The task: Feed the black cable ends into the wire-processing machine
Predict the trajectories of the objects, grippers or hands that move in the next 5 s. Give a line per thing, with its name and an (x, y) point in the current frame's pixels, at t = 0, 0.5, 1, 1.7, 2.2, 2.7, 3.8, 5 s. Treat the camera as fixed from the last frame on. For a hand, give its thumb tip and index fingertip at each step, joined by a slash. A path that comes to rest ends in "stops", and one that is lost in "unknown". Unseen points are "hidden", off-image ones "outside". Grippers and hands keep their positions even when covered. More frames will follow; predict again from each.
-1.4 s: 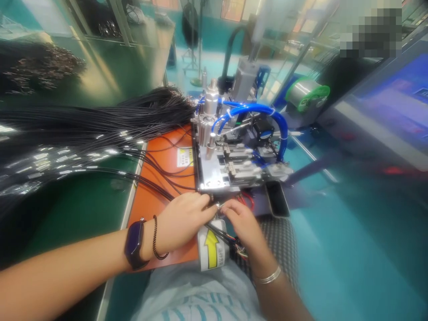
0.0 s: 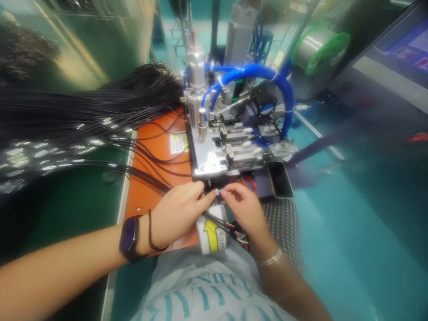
left hand: (202, 200)/(216, 193) (201, 200)/(217, 193) (203, 202)/(214, 194) (203, 202)/(217, 192) (201, 204)/(218, 191) (200, 199)/(216, 191) (202, 198)/(214, 193) (194, 203)/(198, 205)

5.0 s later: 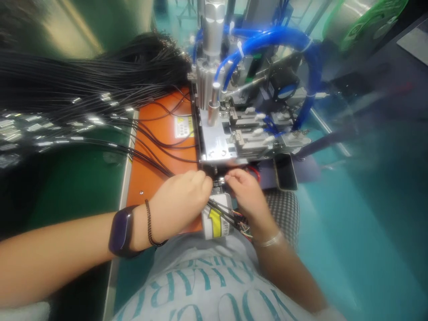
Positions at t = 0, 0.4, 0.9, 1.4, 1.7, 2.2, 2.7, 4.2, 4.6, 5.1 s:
small bunch of black cables: (160, 168) (158, 177) (146, 160) (157, 169) stops
left hand: (198, 190)/(202, 192) (196, 207)/(205, 190) (189, 182)/(196, 181) (207, 189)/(221, 185) (211, 187)/(212, 185) (208, 187)/(209, 187) (207, 187)/(207, 189) (198, 185)/(218, 182) (203, 187)/(220, 181) (202, 187)/(205, 190)
right hand: (224, 175)/(226, 181) (228, 216)/(217, 214) (219, 201)/(207, 193) (224, 186)/(224, 184) (232, 186)/(229, 184) (228, 182)/(224, 185) (229, 182)/(226, 185) (228, 178)/(225, 180) (227, 177)/(223, 175) (225, 174)/(225, 178)

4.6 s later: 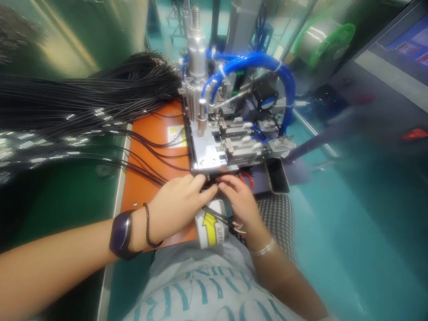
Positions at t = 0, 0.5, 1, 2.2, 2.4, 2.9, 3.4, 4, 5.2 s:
left hand: (198, 195)/(214, 187) (197, 194)/(199, 197) (196, 197)/(199, 200) (196, 202)/(213, 184) (194, 205)/(212, 184) (190, 205)/(204, 187) (192, 208)/(204, 190) (195, 210)/(214, 185) (195, 212)/(203, 193)
right hand: (221, 183)/(217, 182) (218, 180)/(219, 184) (220, 182)/(220, 187) (219, 184)/(219, 187) (221, 185)/(219, 189) (215, 181)/(217, 189) (220, 183)/(217, 188) (221, 181)/(219, 185) (218, 181)/(222, 190)

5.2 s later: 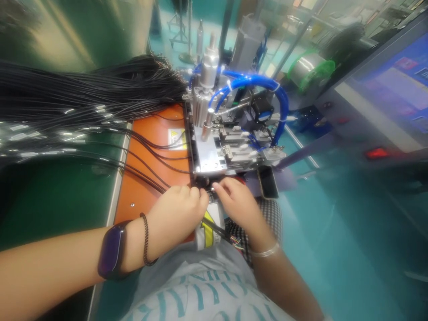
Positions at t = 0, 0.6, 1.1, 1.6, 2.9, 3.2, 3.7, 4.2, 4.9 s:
small bunch of black cables: (154, 185) (155, 185) (156, 185) (154, 185) (153, 178) (153, 173) (155, 174) (151, 174) (148, 175)
left hand: (192, 214)/(201, 196) (192, 205)/(201, 195) (195, 207)/(210, 190) (196, 211)/(213, 189) (181, 209)/(187, 206) (189, 203)/(198, 203) (195, 195)/(198, 202) (202, 192)/(206, 199) (205, 189)/(202, 196)
right hand: (216, 185)/(219, 194) (221, 187)/(218, 191) (219, 184)/(217, 192) (218, 185)/(216, 190) (210, 227)/(200, 230) (210, 207)/(206, 201) (210, 197)/(213, 194) (214, 192)/(217, 190) (224, 190)/(220, 191)

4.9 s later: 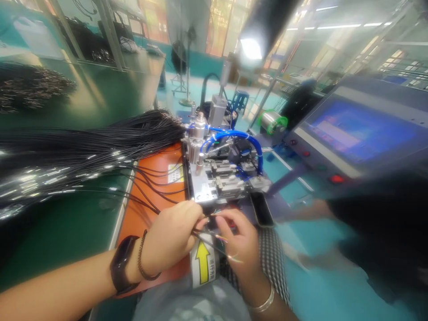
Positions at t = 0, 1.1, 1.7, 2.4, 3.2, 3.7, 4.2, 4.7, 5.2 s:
left hand: (200, 218)/(198, 225) (196, 230)/(210, 221) (192, 232)/(207, 221) (197, 236)/(208, 221) (195, 239)/(208, 221) (193, 239)/(208, 221) (194, 233)/(208, 222) (195, 235)/(208, 221) (195, 232)/(210, 219)

